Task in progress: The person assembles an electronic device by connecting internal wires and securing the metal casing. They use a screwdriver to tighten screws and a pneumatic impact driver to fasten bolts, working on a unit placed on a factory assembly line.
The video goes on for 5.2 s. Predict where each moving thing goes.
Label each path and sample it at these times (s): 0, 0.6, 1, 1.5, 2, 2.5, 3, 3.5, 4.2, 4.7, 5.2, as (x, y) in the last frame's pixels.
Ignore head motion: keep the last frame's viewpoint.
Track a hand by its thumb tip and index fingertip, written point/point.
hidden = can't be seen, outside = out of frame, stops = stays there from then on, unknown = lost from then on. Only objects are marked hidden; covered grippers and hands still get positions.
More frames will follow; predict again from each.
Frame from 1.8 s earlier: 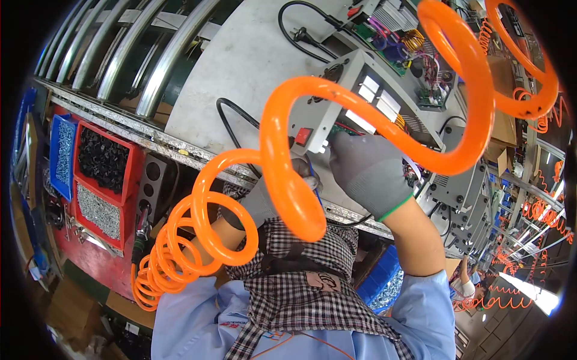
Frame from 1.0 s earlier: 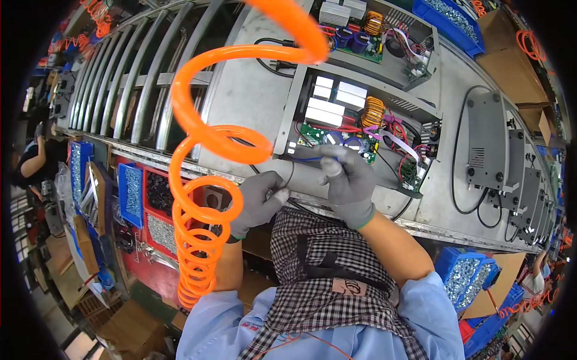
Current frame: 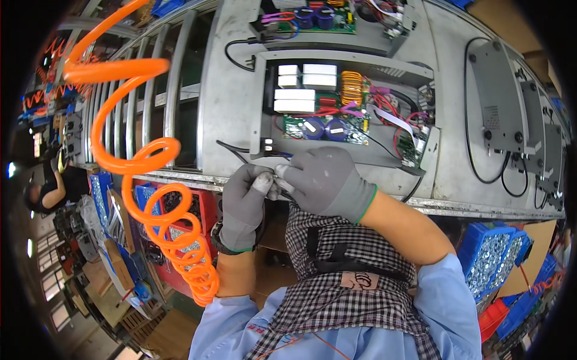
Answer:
open gray welder with circuit board: (344, 110) (348, 109) (353, 113) (350, 113) (352, 108) (351, 110) (358, 112) (359, 109) (361, 109) (364, 111) (367, 116)
blue wire with terminal: (284, 160) (293, 141) (301, 151) stops
brown wire with terminal: hidden hidden (294, 155) (264, 176) (288, 153) (288, 151) (307, 165) stops
red wire with pink connector: (338, 110) (338, 110) (338, 110) (338, 110) (338, 110) (338, 110) (357, 111) (332, 130) (302, 148) (300, 148) (306, 153)
left hand: (266, 175)/(268, 174) (250, 157)/(237, 134) (264, 157)/(251, 132) (256, 179)/(264, 179) (275, 164)/(257, 139) (271, 160)/(261, 133) (278, 164)/(272, 141) (287, 165)/(279, 140) (291, 164)/(282, 135) (291, 165)/(283, 137) (296, 167)/(287, 141)
right hand: (291, 177)/(290, 169) (291, 153)/(293, 147) (313, 174)/(299, 162) (288, 190)/(280, 177) (311, 164)/(306, 150) (306, 163)/(303, 150) (373, 136)/(370, 111) (360, 143)/(358, 133) (314, 149)/(317, 142) (319, 153)/(321, 149) (362, 148)/(372, 132)

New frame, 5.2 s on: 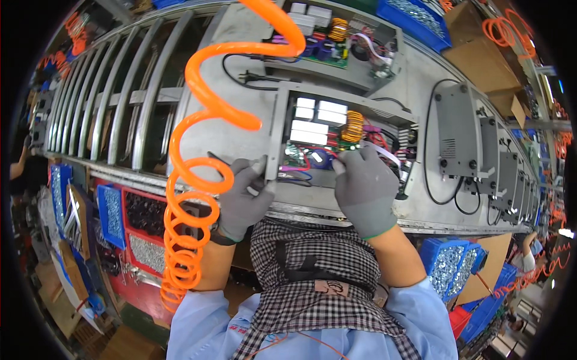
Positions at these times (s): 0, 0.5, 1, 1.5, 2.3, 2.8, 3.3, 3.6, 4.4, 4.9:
open gray welder with circuit board: (343, 142) (343, 143) (345, 140) (348, 144) (342, 148) (280, 118) (244, 52) (282, 56) hidden hidden
open gray welder with circuit board: (335, 45) (335, 45) (335, 45) (335, 45) (335, 45) (318, 39) (278, 126) (253, 129) hidden hidden
gray conveyor pallet: (252, 101) (252, 101) (252, 101) (252, 101) (252, 101) (315, 98) (322, 83) (286, 92) (176, 78) hidden
gray conveyor pallet: (449, 171) (449, 171) (449, 171) (449, 171) (449, 171) (449, 171) (449, 171) (449, 171) (449, 171) (478, 161)
red wire with pink connector: (335, 155) (329, 160) (317, 169) (300, 182) (291, 182) hidden hidden hidden hidden hidden
left hand: (270, 184)/(266, 158) (269, 184)/(264, 159) (270, 185)/(266, 159) (275, 185)/(273, 157) (266, 197)/(254, 176) (258, 158)/(256, 148) (247, 16)/(245, 42) (294, 33)/(294, 18) (159, 139)/(151, 133) (380, 210)/(391, 199)
right hand: (334, 170)/(345, 157) (322, 163)/(332, 156) (320, 177)/(317, 168) (304, 186)/(305, 177) (384, 180)/(398, 158) (334, 28)/(345, 14) (268, 173)/(268, 179) (332, 192)/(343, 185) (242, 199)/(232, 187) (478, 175)/(481, 168)

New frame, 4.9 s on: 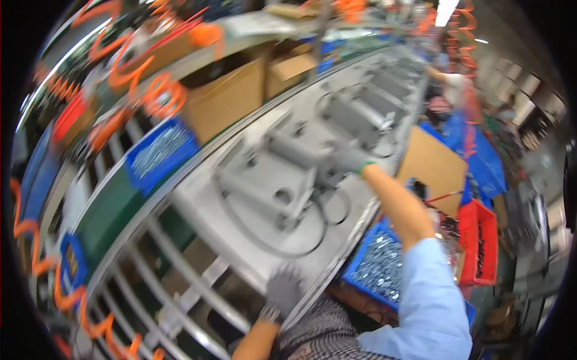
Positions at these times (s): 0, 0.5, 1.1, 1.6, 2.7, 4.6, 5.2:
gray welder casing with spool holder: (263, 184) (205, 229) (230, 310) (236, 322) (254, 311) (223, 326) (222, 340)
gray welder casing with spool holder: (302, 151) (252, 183) (177, 263) (174, 271) stops
gray conveyor pallet: (270, 202) (238, 240) (196, 289) (195, 289) (200, 266) stops
left hand: (298, 284)/(295, 268) (181, 269)/(173, 260) (278, 321)/(258, 316) (242, 352)/(235, 357) (209, 249)/(202, 250) (238, 299)/(240, 304) (234, 307)/(235, 300)
right hand: (317, 159)/(315, 147) (242, 207)/(237, 188) (207, 265)/(195, 259) (201, 290)/(187, 284) (192, 238)/(198, 237) (252, 304)/(247, 290) (426, 197)/(425, 186)

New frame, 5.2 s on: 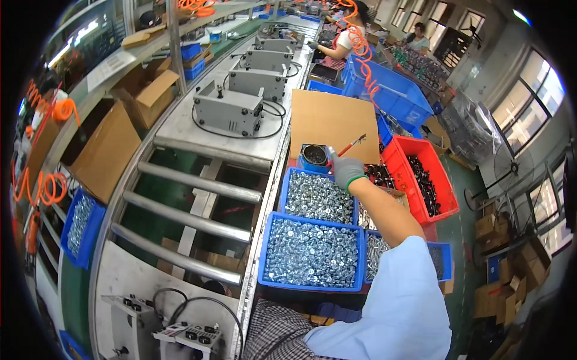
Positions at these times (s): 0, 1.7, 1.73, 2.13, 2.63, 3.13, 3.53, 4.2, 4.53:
gray welder casing with spool holder: (189, 344) (189, 344) (189, 344) (189, 344) (189, 344) outside (206, 354) (204, 359) outside
gray welder casing with spool holder: (131, 326) (145, 334) (144, 335) (141, 334) (140, 335) (131, 338) stops
red-handled brush: (347, 148) (102, 312) (102, 312) (104, 323) (121, 305) (175, 346) outside (187, 354) (216, 322)
left hand: (190, 344)/(190, 337) (138, 304)/(141, 300) (136, 304)/(140, 300) (138, 304)/(140, 303) (139, 306)/(139, 302) (204, 334)/(197, 328) (197, 331)/(199, 324) (204, 336)/(204, 332) (200, 347)/(195, 346)
right hand: (336, 163)/(331, 152) (117, 308)/(122, 310) (119, 309)/(123, 310) (124, 318)/(126, 315) (129, 299)/(132, 300) (179, 342)/(181, 329) (193, 349)/(191, 347) (206, 346)/(206, 345) (197, 332)/(196, 332)

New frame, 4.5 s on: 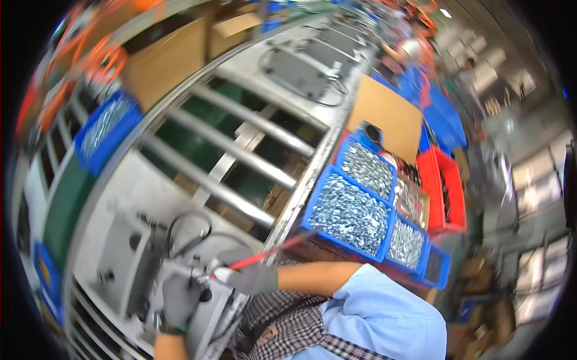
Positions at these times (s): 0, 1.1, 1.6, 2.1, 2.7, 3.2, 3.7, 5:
gray welder casing with spool holder: (191, 306) (183, 318) stops
gray welder casing with spool holder: (131, 261) (131, 261) (131, 261) (131, 261) (131, 261) (125, 261) (118, 267) (122, 268)
red-handled brush: (261, 256) (408, 148) stops
flat metal connector strips: hidden hidden (390, 207) (359, 207) (278, 205) (154, 187) (153, 225) hidden
small silver fasteners: hidden (352, 168) (352, 172) (262, 202) hidden hidden hidden hidden
left hand: (207, 284)/(200, 281) (353, 179)/(355, 163) (355, 174)/(353, 166) (267, 206)/(264, 196) (147, 227)/(143, 216) (161, 225)/(155, 217) (159, 232)/(158, 224) (163, 234)/(163, 230)
right hand: (223, 265)/(218, 266) (388, 216)/(392, 208) (390, 215)/(392, 212) (406, 205)/(406, 205) (274, 211)/(274, 208) (156, 203)/(159, 198) (155, 226)/(154, 217) (153, 209)/(156, 209)

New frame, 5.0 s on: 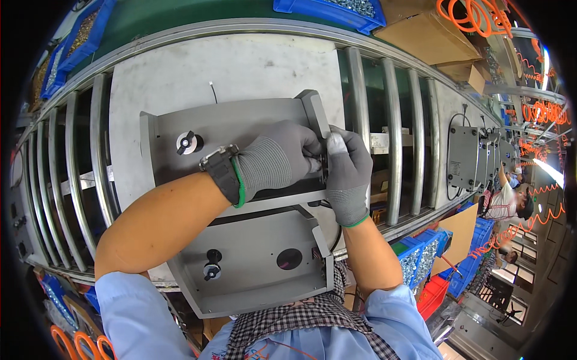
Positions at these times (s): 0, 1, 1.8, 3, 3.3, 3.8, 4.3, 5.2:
gray welder casing with spool holder: (234, 151) (243, 142) (232, 125) (236, 154) (238, 155) (238, 158) stops
small silver bolt: hidden hidden (395, 242) (303, 123) hidden hidden hidden hidden
left hand: (312, 164)/(310, 156) (303, 152)/(294, 152) (251, 115)/(252, 97) (304, 135)/(301, 127) (318, 177)/(302, 170) (324, 180)/(309, 179) (322, 187)/(312, 178) (323, 190)/(305, 185)
right hand: (335, 138)/(328, 135) (313, 140)/(312, 128) (394, 243)/(395, 243) (326, 157)/(336, 128) (328, 153)/(335, 144) stops

